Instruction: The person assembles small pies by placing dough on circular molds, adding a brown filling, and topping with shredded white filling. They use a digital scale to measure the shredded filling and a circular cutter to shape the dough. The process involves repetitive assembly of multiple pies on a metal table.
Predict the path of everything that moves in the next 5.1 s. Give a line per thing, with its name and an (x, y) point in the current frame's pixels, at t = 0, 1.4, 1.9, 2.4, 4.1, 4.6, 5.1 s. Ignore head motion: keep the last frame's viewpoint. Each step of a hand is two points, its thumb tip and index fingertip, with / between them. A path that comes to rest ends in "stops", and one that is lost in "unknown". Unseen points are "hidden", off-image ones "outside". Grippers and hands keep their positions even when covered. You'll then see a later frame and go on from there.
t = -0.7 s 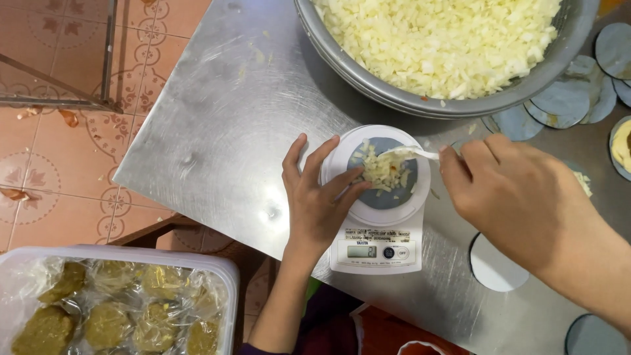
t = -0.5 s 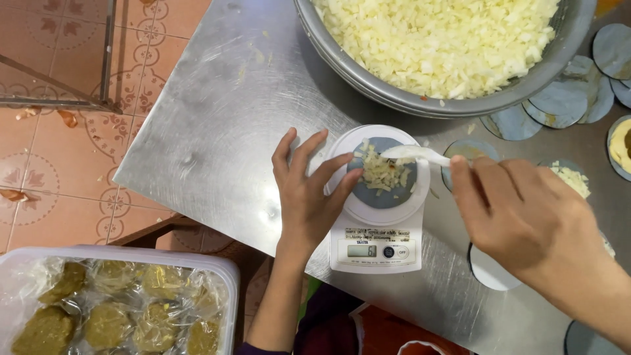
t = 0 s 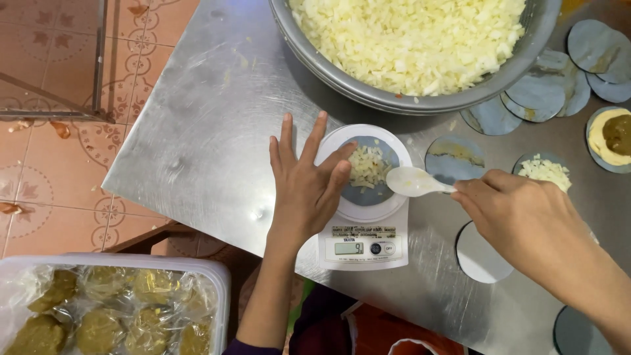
white plastic spoon: (420, 183) (442, 156) (465, 4) (447, 35) (409, 149) (421, 35) (430, 28)
left hand: (343, 163)/(354, 143) (280, 208)/(283, 193) (279, 210)/(284, 196) (275, 209)/(284, 196) stops
right hand: (470, 202)/(471, 192) (487, 181)/(495, 181) (568, 16)/(544, 32) (476, 38)/(483, 51) (464, 171)/(462, 167) (467, 34)/(450, 32) (476, 28)/(474, 33)

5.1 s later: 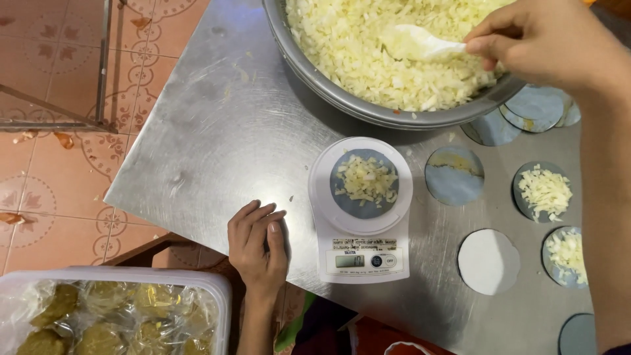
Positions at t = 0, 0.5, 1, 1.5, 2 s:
white plastic spoon: (426, 45) (417, 52) (444, 42) (404, 164) (401, 166)
right hand: (471, 46)/(470, 50) (459, 53)/(452, 60) (496, 46)/(493, 54) (460, 169)/(443, 163) (436, 179)/(432, 175)

